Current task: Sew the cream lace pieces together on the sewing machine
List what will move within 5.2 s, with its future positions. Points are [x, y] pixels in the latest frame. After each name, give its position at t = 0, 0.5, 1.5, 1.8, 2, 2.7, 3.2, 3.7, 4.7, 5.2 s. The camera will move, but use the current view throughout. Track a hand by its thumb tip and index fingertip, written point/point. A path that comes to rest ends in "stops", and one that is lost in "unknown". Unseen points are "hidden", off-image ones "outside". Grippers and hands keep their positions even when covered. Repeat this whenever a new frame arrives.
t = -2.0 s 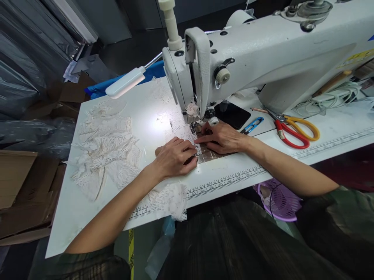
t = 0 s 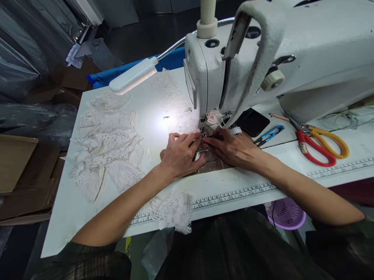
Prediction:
cream lace piece: [187, 123] [185, 121] [187, 121] [184, 130] [184, 129] [185, 158] [176, 171] [183, 168] [80, 143] [186, 155]
left hand: [205, 154]/[204, 141] [204, 154]/[203, 137] [192, 136]/[195, 123] [182, 178]/[183, 175] [184, 171]/[183, 173] [205, 185]/[202, 160] [174, 181]/[172, 169] [171, 173]/[164, 170] [41, 127]/[57, 121] [172, 143]/[171, 135]

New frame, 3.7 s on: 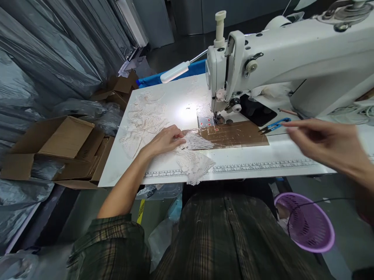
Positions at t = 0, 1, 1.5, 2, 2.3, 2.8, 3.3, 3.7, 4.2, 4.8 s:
cream lace piece: [196, 142] [142, 111] [201, 134] [154, 99] [133, 91] [142, 108] [144, 103] stops
cream lace piece: [195, 165] [195, 165] [195, 165] [195, 165] [195, 165] [195, 165] [187, 161] [226, 141] [230, 150] [218, 154]
blue thread snips: [276, 126] [276, 126] [276, 126] [276, 126] [276, 126] [276, 126] [276, 126] [276, 126] [276, 126] [256, 135]
left hand: [187, 140]/[182, 140] [127, 93]/[130, 94] [191, 118]/[190, 115] [148, 88]/[147, 92] [129, 83]/[126, 89] [138, 111]/[135, 107] [175, 141]/[176, 143] [198, 142]/[200, 138] [214, 131]/[218, 130] [217, 147]/[216, 133]

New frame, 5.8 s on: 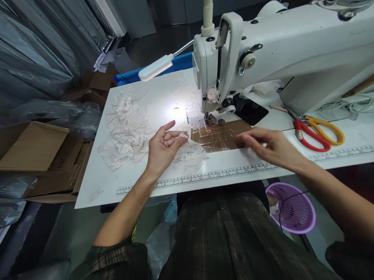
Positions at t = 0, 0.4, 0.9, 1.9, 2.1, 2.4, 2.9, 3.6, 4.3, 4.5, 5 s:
cream lace piece: [191, 155] [211, 155] [187, 143] [194, 146] [194, 147] [195, 148] [198, 144] [197, 145] [197, 149] [197, 150] [194, 136]
blue thread snips: [254, 141] [265, 132] stops
left hand: [187, 139]/[175, 121] [210, 142]/[207, 126] [195, 134]/[193, 122] [206, 133]/[201, 125] [208, 134]/[203, 125] [208, 137]/[204, 127] [208, 137]/[207, 126] [208, 138]/[205, 124] [209, 139]/[208, 140] [209, 139]/[207, 143] [196, 132]/[195, 136]
right hand: [241, 139]/[234, 144] [207, 149]/[204, 148] [196, 159]/[198, 156] [206, 137]/[206, 134] [207, 134]/[207, 135] [207, 133]/[208, 136] [209, 128]/[209, 133] [212, 136]/[206, 135] [213, 134]/[212, 134] [213, 133]/[213, 132] [228, 153]/[234, 154]

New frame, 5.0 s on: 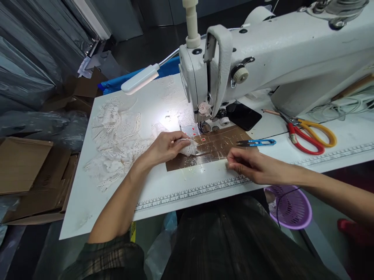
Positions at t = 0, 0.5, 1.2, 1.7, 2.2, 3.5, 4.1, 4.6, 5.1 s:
cream lace piece: [188, 148] [194, 148] [194, 148] [194, 152] [196, 153] [194, 154] [195, 155] [191, 152] [174, 137]
left hand: [190, 145]/[190, 148] [182, 143]/[188, 143] [194, 139]/[190, 141] [201, 148]/[195, 137] [201, 151]/[196, 137] [198, 151]/[197, 138] [203, 156]/[200, 142] [203, 151]/[198, 139] [182, 133]/[172, 127]
right hand: [225, 165]/[231, 166] [198, 145]/[198, 145] [198, 143]/[204, 143] [198, 144]/[202, 147] [198, 146]/[204, 149] [204, 149]/[203, 149] [204, 152]/[208, 152] [202, 145]/[204, 145] [204, 142]/[209, 148]

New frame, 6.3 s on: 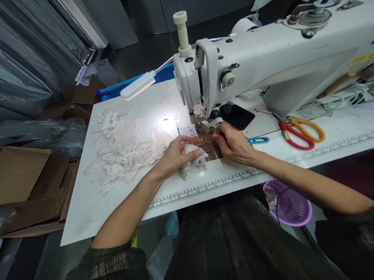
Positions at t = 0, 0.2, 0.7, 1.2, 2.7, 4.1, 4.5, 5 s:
cream lace piece: [194, 159] [194, 160] [194, 158] [197, 159] [195, 162] [198, 166] [200, 163] [194, 157]
left hand: [206, 155]/[195, 143] [206, 151]/[199, 146] [199, 142]/[196, 144] [204, 152]/[198, 140] [202, 158]/[195, 147] [206, 162]/[202, 158] [205, 162]/[197, 150] [193, 155]/[193, 157]
right hand: [213, 138]/[215, 143] [205, 150]/[205, 149] [203, 150]/[204, 152] [202, 149]/[202, 149] [207, 151]/[204, 149] [208, 141]/[208, 146] [203, 154]/[208, 158] [202, 159]/[208, 158]

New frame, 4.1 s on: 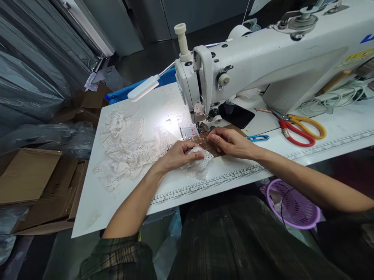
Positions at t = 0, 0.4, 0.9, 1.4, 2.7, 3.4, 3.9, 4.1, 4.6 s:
cream lace piece: [200, 162] [201, 159] [196, 154] stops
left hand: [207, 158]/[204, 155] [206, 159]/[198, 147] [195, 152]/[195, 154] [204, 150]/[195, 147] [200, 144]/[193, 134] [203, 147]/[195, 136] stops
right hand: [209, 138]/[209, 143] [204, 150]/[209, 155] [203, 155]/[209, 154] [203, 159]/[200, 140] [204, 139]/[201, 137] [203, 136]/[204, 141] [203, 145]/[200, 143] [202, 144]/[202, 145] [205, 145]/[205, 143]

